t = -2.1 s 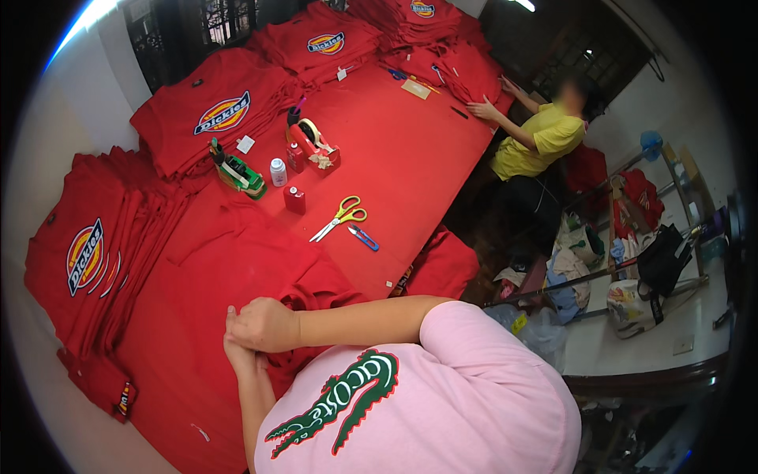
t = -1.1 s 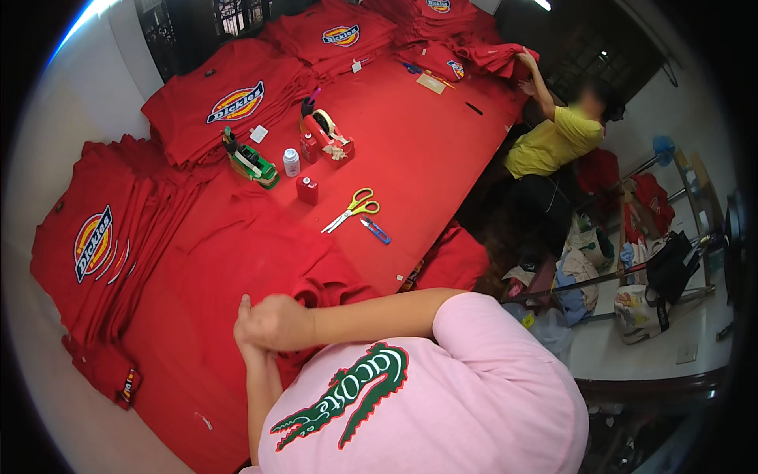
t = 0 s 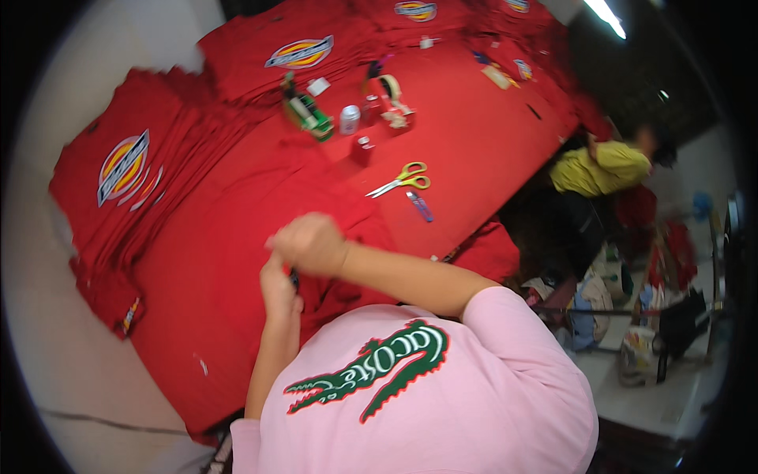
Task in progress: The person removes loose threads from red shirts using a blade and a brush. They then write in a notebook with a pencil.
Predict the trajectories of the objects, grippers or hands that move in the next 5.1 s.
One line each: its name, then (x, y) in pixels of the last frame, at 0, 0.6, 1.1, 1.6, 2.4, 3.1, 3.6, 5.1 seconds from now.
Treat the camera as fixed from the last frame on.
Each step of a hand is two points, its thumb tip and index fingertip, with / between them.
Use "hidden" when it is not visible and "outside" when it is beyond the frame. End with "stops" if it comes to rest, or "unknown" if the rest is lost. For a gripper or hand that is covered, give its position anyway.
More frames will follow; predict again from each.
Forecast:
red Dickies T-shirt: (329, 296) (319, 272) (326, 284) (338, 295) (367, 263) (404, 317) (445, 410) (342, 298)
left hand: (275, 240)/(290, 244) (240, 235)/(253, 263) (269, 226)/(284, 247) (280, 237)/(295, 240) (294, 258)/(307, 253) (367, 341)/(360, 339) outside (285, 359)/(280, 357)
right hand: (277, 254)/(285, 248) (294, 207)/(312, 222) (285, 237)/(294, 231) (277, 252)/(290, 249) (296, 290)/(310, 285) (463, 279)/(456, 279) (587, 356)/(578, 358) (395, 241)/(398, 234)

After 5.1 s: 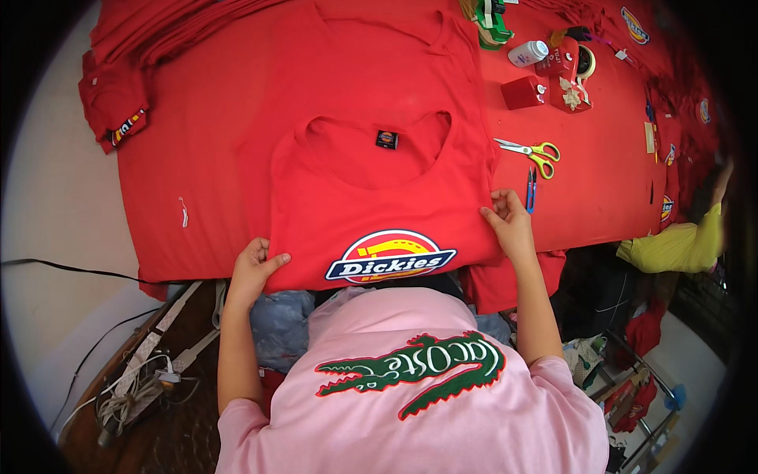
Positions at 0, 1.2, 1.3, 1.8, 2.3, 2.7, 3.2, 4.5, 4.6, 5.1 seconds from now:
red Dickies T-shirt: (383, 213) (376, 199) (376, 197) (381, 198) (387, 192) stops
small white powder bottle: (528, 53) (528, 53) (528, 53) (528, 53) (528, 53) (528, 53) (564, 56) (389, 109) (395, 108) (418, 111)
left hand: (286, 252)/(282, 246) (260, 119)/(277, 129) (247, 142)/(249, 149) unknown
right hand: (484, 205)/(491, 199) (487, 127)/(498, 112) (492, 127)/(503, 110) (427, 128)/(430, 96) (494, 165)/(503, 143) (532, 73)/(540, 65) (555, 51)/(562, 47) (417, 105)/(385, 95) (419, 105)/(388, 95) (445, 114)/(416, 95)

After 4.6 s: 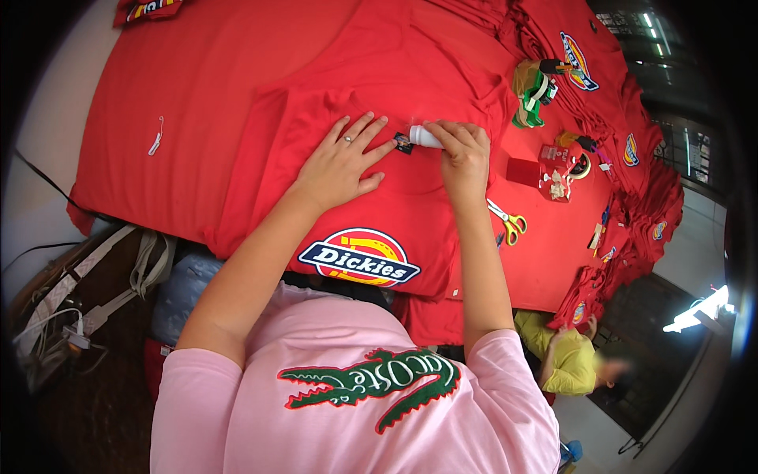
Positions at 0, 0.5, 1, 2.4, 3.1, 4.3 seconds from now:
small white powder bottle: (431, 137) (449, 150) (439, 144) (532, 200) (546, 202) (546, 202)
right hand: (447, 144)/(430, 123) (463, 162)/(451, 135) (457, 154)/(447, 132) (518, 192)/(524, 198) (562, 65)/(576, 72) (423, 160)/(427, 171)

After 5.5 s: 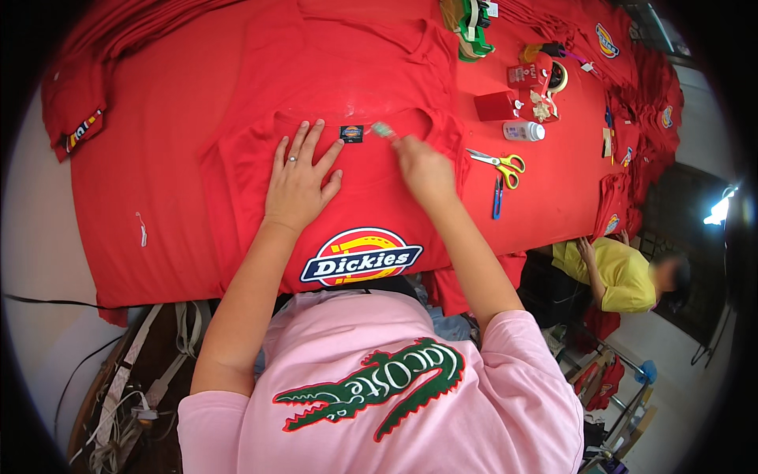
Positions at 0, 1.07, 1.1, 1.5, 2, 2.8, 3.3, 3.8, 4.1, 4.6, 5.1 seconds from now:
red Dickies T-shirt: (358, 204) (358, 204) (358, 204) (358, 204) (358, 204) (358, 204) (357, 201) (348, 214) (351, 213) (347, 209) (336, 220)
toothbrush with green head: (397, 140) (330, 139) (335, 138) (342, 139) (388, 146) (388, 126) (429, 114) (434, 169) (404, 170) (378, 162) (332, 189)
right hand: (392, 146)/(405, 152) (340, 143)/(349, 147) (334, 145)/(343, 148) (341, 144)/(350, 152) (390, 152)/(400, 155) (389, 131)/(400, 134) (428, 119)/(437, 114) (434, 189)/(435, 169) (405, 178)/(410, 185) (381, 171)/(388, 178) (342, 194)/(356, 195)

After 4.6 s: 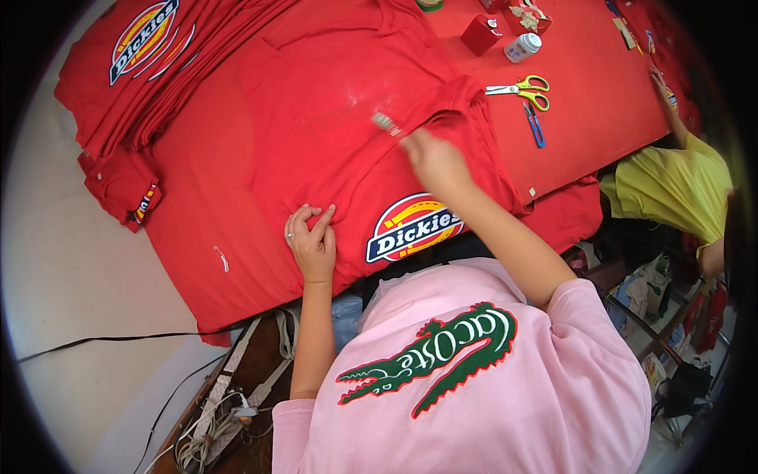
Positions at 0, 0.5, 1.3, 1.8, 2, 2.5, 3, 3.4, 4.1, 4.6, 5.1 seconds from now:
toothbrush with green head: (399, 135) (368, 173) (412, 145) (393, 167) (435, 128) (361, 147) (413, 136) (415, 99) (396, 170) (408, 94) (387, 122)
left hand: (325, 226)/(332, 207) (326, 227)/(334, 208) (325, 227)/(333, 208) (326, 227)/(333, 208) (326, 222)/(329, 208) (274, 145)/(271, 149) (274, 146)/(271, 149) (275, 148)/(271, 152) (275, 148)/(272, 152) (276, 147)/(273, 151) (350, 136)/(341, 108)
right hand: (404, 141)/(416, 145) (377, 174)/(393, 171) (425, 159)/(438, 166) (408, 175)/(422, 175) (447, 138)/(460, 145) (373, 149)/(388, 149) (428, 140)/(445, 144) (416, 112)/(435, 120) (412, 171)/(430, 172) (418, 103)/(431, 117) (400, 128)/(412, 133)

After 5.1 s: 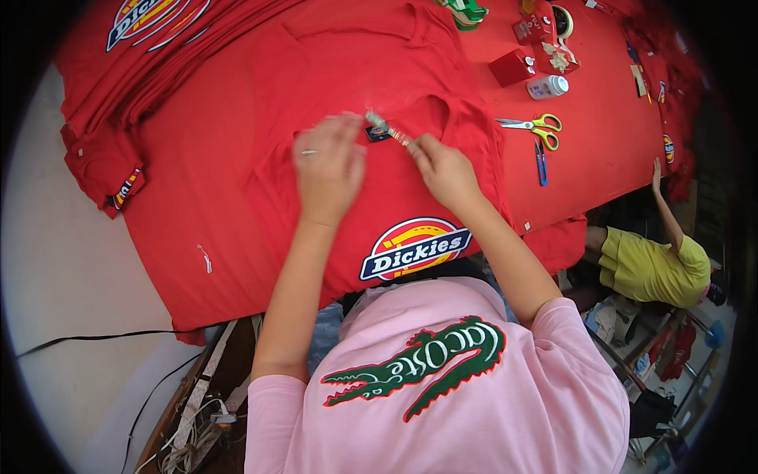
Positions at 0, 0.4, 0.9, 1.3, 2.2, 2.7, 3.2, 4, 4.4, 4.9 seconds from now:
toothbrush with green head: (399, 137) (424, 131) (409, 139) (425, 134) (445, 108) (425, 148) (420, 76) (519, 147) (529, 148) (529, 148)
left hand: (361, 148)/(357, 117) (380, 169)/(368, 141) unknown
right hand: (413, 147)/(422, 153) (435, 143)/(446, 154) (421, 151)/(436, 160) (430, 147)/(443, 158) (454, 131)/(461, 141) (440, 156)/(452, 160) (423, 93)/(434, 103) (524, 162)/(529, 165) (428, 174)/(444, 133) (462, 183)/(474, 150)

